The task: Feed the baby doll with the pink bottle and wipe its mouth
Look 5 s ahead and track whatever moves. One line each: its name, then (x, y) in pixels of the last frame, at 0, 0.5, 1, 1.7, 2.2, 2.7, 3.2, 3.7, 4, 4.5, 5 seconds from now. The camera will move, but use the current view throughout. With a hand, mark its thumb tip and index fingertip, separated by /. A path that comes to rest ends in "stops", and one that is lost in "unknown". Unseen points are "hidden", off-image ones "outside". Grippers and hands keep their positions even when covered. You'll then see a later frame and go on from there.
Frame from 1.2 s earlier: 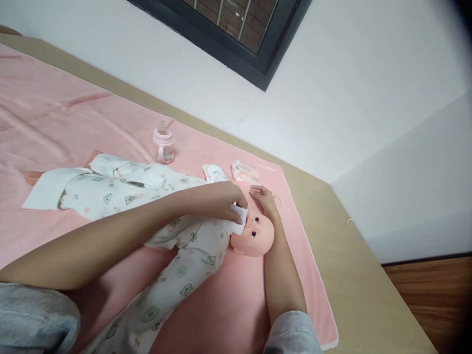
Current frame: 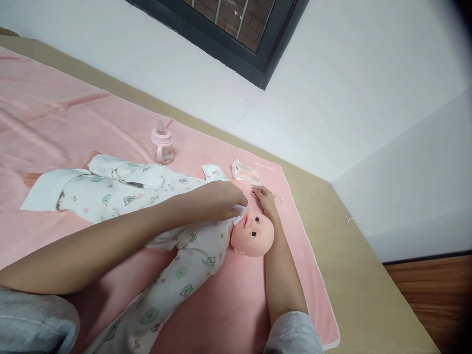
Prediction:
white wipe: (240, 213) (243, 210) (245, 207) (247, 214) (249, 209) (243, 210) (240, 218) (241, 218) (242, 217) (244, 210) (247, 208)
left hand: (231, 209)/(227, 211) (235, 206)/(231, 213) (232, 204)/(236, 215) (229, 209)/(239, 223) (230, 206)/(240, 218) (230, 205)/(236, 218) (233, 220)/(231, 225) (234, 218)/(229, 223) (235, 216)/(232, 222) (236, 211)/(234, 218) (236, 207)/(238, 216)

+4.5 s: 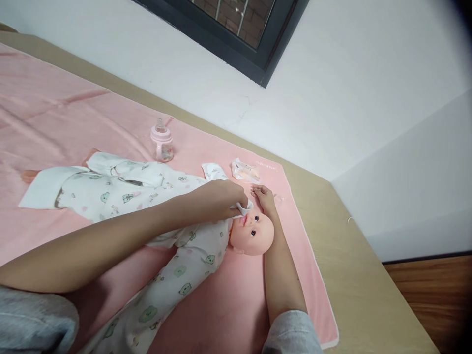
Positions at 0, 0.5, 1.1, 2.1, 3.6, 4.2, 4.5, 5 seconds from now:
white wipe: (244, 208) (247, 207) (249, 204) (251, 209) (257, 178) (248, 168) stops
left hand: (236, 210)/(234, 216) (236, 206)/(238, 215) (230, 201)/(242, 213) (236, 205)/(243, 219) (197, 127)/(201, 128) (151, 138)/(153, 126) (154, 139)/(158, 131) (164, 151)/(170, 133)
right hand: (254, 188)/(253, 187) (254, 188)/(253, 187) (254, 189)/(253, 187) (254, 189)/(253, 187) (270, 180)/(260, 176) (254, 172)/(253, 165) (273, 176)/(269, 171) (273, 197)/(286, 192)

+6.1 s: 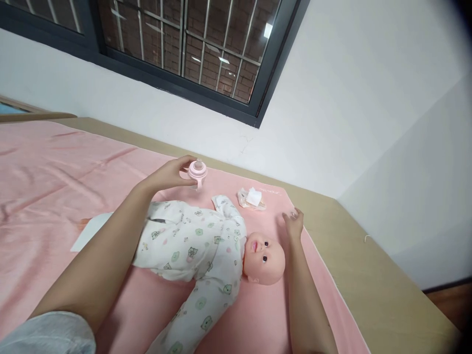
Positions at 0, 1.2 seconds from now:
pink baby bottle: (195, 173) (252, 200)
clear bottle cap: (292, 215) (273, 196)
left hand: (199, 182)/(201, 166) (253, 213)/(259, 181)
right hand: (283, 213)/(294, 208) (251, 207)/(285, 176)

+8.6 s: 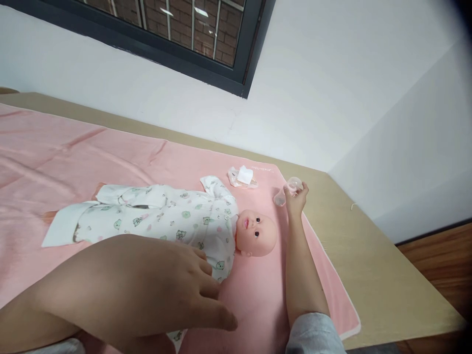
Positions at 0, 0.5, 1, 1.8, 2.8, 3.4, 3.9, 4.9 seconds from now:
pink baby bottle: (284, 195) (284, 194) (278, 181) (225, 174) (156, 167) stops
clear bottle cap: (294, 185) (295, 185) (293, 166) (268, 161) (283, 199) (282, 200) stops
baby doll in white pajamas: (181, 216) (181, 216) (181, 216) (181, 216) (181, 216) (181, 216) (181, 216) (191, 237)
right hand: (285, 187)/(302, 182) (284, 187)/(302, 183) (279, 172)/(295, 161) (253, 176)/(273, 150) (276, 200)/(288, 194) (275, 198)/(289, 192) (281, 194)/(288, 190) (252, 198)/(250, 199)

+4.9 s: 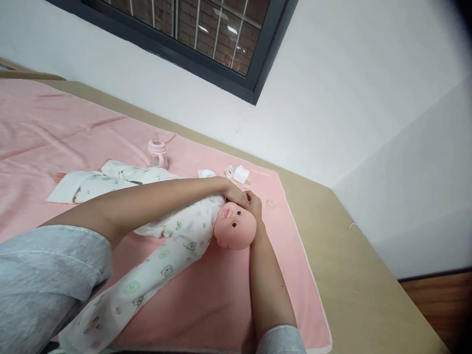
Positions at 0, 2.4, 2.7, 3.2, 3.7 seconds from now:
baby doll in white pajamas: (174, 220) (159, 208) (158, 204) stops
left hand: (246, 214)/(243, 215) (249, 164)/(252, 166) (174, 122)/(175, 110) (158, 162)/(151, 154) (165, 153)/(163, 139)
right hand: (242, 196)/(240, 197) (200, 211)/(205, 207) (197, 220)/(194, 207) (209, 230)/(209, 223) (213, 237)/(209, 231)

